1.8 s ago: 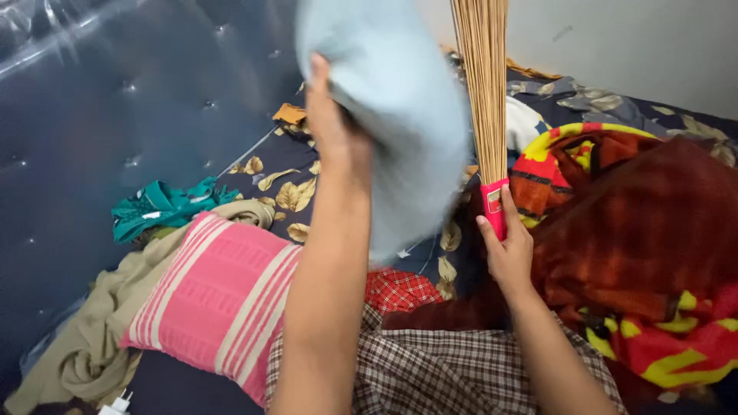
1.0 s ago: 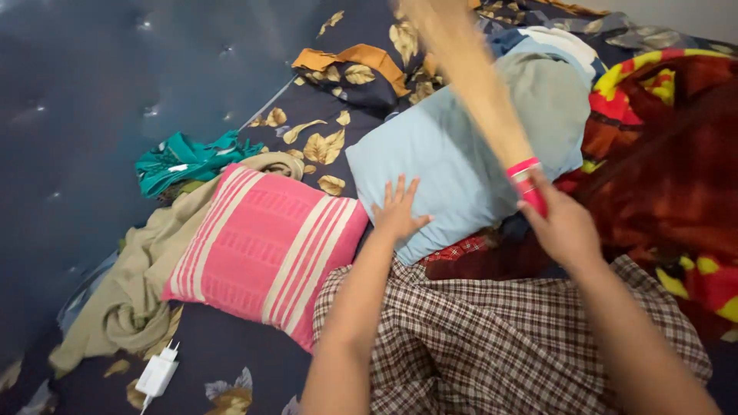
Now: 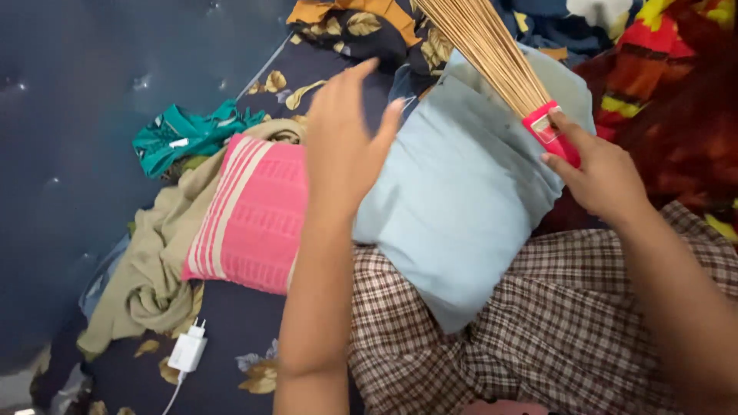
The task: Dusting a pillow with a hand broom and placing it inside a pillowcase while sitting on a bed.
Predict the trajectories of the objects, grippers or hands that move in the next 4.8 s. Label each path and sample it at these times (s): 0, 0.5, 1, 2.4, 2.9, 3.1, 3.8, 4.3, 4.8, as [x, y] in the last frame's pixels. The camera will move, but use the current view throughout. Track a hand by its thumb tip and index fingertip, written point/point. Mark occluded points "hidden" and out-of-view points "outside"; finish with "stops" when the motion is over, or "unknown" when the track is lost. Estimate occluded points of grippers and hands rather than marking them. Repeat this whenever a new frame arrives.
pillow in light blue pillowcase: [467, 184] [465, 193] [441, 165] [427, 169] [460, 186] [465, 185] [456, 180] [465, 173] [495, 179]
stick hand broom with pink handle: [502, 63] [510, 74] [457, 80] [426, 112] [595, 65] [566, 65] [537, 65] [543, 58] [666, 36]
left hand: [398, 102]/[371, 67] [422, 173]/[386, 155] [369, 152]/[365, 156] [436, 158]/[427, 160] [445, 168]/[429, 179] [489, 138]/[479, 125] [539, 155]/[534, 143] [547, 140]/[531, 140] [629, 157]/[636, 139]
right hand: [543, 159]/[555, 112] [550, 155]/[559, 116] [515, 162]/[515, 126] [511, 180]/[511, 146] [570, 143]/[608, 101] [561, 144]/[590, 107] [557, 141]/[570, 100] [579, 125]/[589, 93] [654, 111]/[670, 86]

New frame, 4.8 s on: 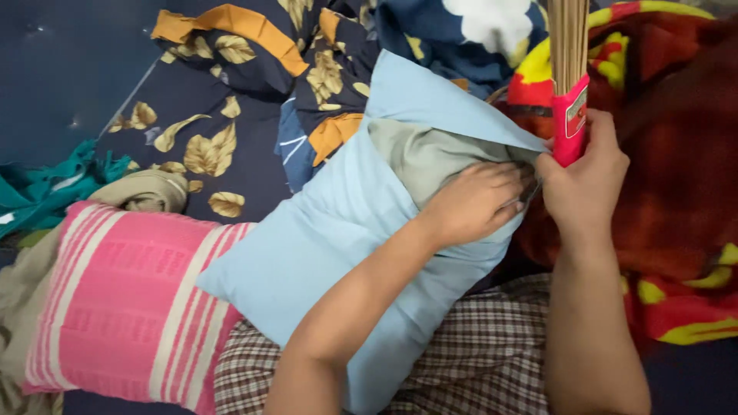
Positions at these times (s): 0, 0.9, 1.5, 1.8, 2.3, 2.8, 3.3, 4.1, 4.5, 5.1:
pillow in light blue pillowcase: [375, 225] [368, 232] [383, 240] [383, 227] [342, 204] [351, 216] [352, 211] stops
stick hand broom with pink handle: [568, 52] [450, 81] [449, 96] [447, 85] [407, 95] [430, 84] [458, 65] [470, 80] [511, 77] [506, 84]
left hand: [519, 209]/[528, 183] [464, 194]/[459, 156] [402, 112]/[412, 113] [392, 85]/[393, 93] [313, 121]/[296, 108] [372, 138]/[366, 126] [460, 219]/[452, 211] [442, 174]/[440, 165] stops
right hand: [550, 152]/[569, 121] [467, 186]/[481, 152] [481, 212]/[478, 192] [473, 198]/[482, 173] [450, 195]/[462, 169] [449, 189]/[458, 167] [468, 146]/[486, 120] [454, 163]/[462, 118] [471, 153]/[473, 134] [463, 161]/[470, 142]

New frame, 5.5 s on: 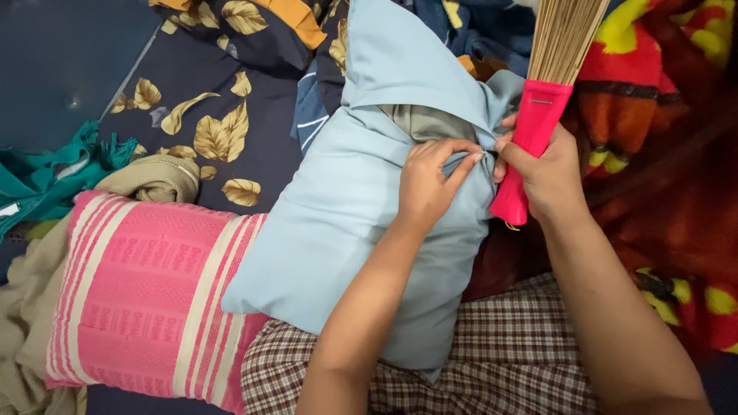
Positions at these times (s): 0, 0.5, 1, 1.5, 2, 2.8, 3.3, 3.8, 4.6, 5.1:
pillow in light blue pillowcase: [375, 202] [374, 203] [373, 201] [369, 198] [369, 200] [372, 197] [374, 198] [367, 216] [398, 215] [402, 202]
stick hand broom with pink handle: [559, 52] [551, 54] [534, 62] [506, 67] [563, 60] [554, 61] [529, 56] [563, 42] outside [585, 47]
left hand: [479, 157]/[473, 151] [478, 158]/[473, 153] [472, 158]/[464, 157] [472, 162]/[463, 160] [473, 167]/[468, 165] [472, 162]/[468, 158] [462, 157]/[454, 138] [328, 121]/[311, 118] [390, 170]/[366, 126] [334, 209]/[300, 174]
right hand: [499, 145]/[508, 123] [498, 146]/[506, 127] [490, 153]/[499, 140] [483, 165]/[495, 142] [493, 156]/[502, 143] [490, 158]/[498, 142] [490, 166]/[496, 139] [508, 169]/[521, 141] [609, 161]/[655, 141] [526, 200]/[572, 163]

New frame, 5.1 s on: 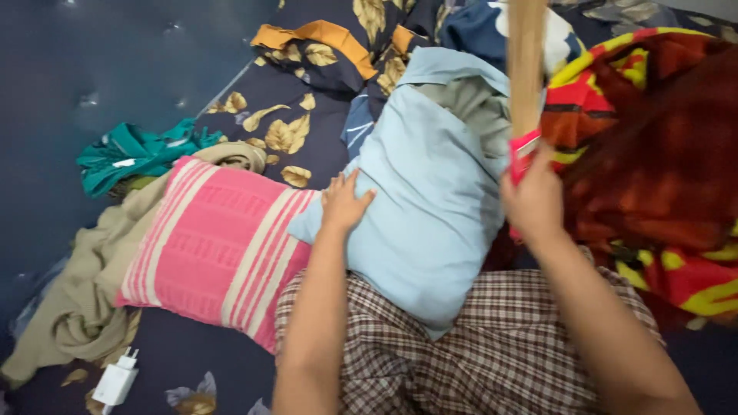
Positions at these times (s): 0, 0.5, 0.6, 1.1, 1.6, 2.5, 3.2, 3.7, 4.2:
pillow in light blue pillowcase: [424, 194] [422, 190] [424, 193] [430, 191] [436, 187] [413, 178] outside outside outside
stick hand broom with pink handle: [526, 75] [500, 92] [448, 108] [455, 105] [432, 110] [735, 62] stops
left hand: [376, 192]/[354, 168] [377, 184]/[352, 169] [377, 181]/[350, 166] [370, 174]/[361, 172] [368, 175]/[360, 174] [347, 160]/[349, 156] outside outside outside
right hand: [506, 171]/[533, 147] [484, 185]/[513, 140] [475, 208]/[482, 178] [490, 202]/[491, 164] [480, 211]/[473, 176] [491, 167]/[509, 147] outside outside outside

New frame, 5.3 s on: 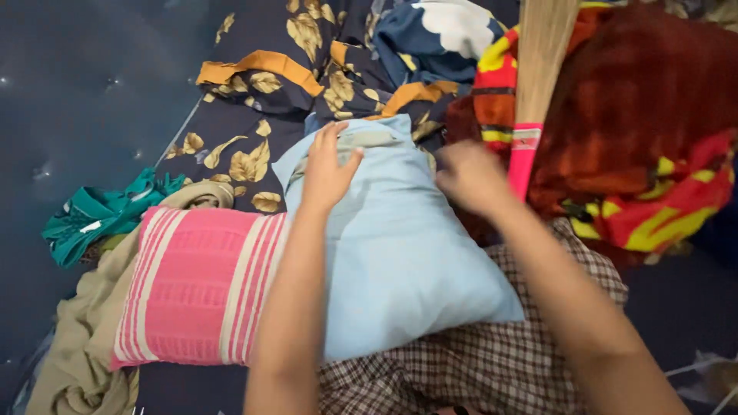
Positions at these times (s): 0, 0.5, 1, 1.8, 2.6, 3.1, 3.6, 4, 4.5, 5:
pillow in light blue pillowcase: [392, 236] [389, 230] [380, 230] [383, 236] [390, 231] [396, 229] [395, 235] [387, 220] [401, 231] [398, 227]
stick hand broom with pink handle: [539, 75] [521, 67] [497, 80] [367, 155] [419, 130] [418, 128] [376, 141] [466, 103] [449, 117] [431, 122]
left hand: [361, 151]/[344, 123] [367, 174]/[354, 166] [354, 147]/[342, 156] [343, 171]/[338, 165] [345, 186]/[327, 168] [346, 165]/[331, 153] [352, 169]/[337, 151] [321, 142]/[316, 137] [392, 141]/[391, 129] [398, 148]/[398, 136]
right hand: [438, 179]/[440, 157] [507, 126]/[533, 102] [476, 140]/[505, 95] [420, 212]/[420, 174] [424, 184]/[442, 139] [437, 187]/[446, 147] [414, 205]/[417, 164] [457, 153]/[483, 113] [465, 179]/[475, 161] [430, 176]/[426, 151]

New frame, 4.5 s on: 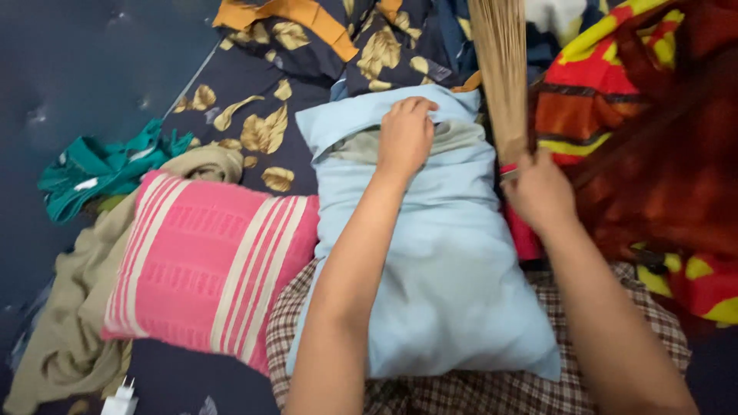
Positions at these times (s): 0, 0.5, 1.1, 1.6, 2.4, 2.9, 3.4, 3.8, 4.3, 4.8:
pillow in light blue pillowcase: [421, 236] [418, 233] [396, 233] [395, 229] [402, 233] [392, 244] [400, 248] [407, 240] [403, 228] [409, 232]
stick hand broom with pink handle: [505, 98] [484, 107] stops
left hand: [428, 123]/[429, 107] [433, 132]/[435, 116] [432, 118]/[442, 102] [423, 108]/[420, 104] [436, 131]/[436, 127] [413, 139]/[408, 138] [394, 168]/[384, 130] [399, 172]/[391, 136] [402, 160]/[398, 138] [392, 164]/[387, 154]
right hand: [509, 182]/[526, 162] [469, 178]/[470, 146] [406, 136]/[414, 131] [402, 147]/[415, 114] [418, 157]/[426, 143] [427, 165]/[437, 152] [399, 168]/[406, 133] [420, 147]/[410, 130] [417, 135]/[408, 113] [417, 127]/[416, 120]

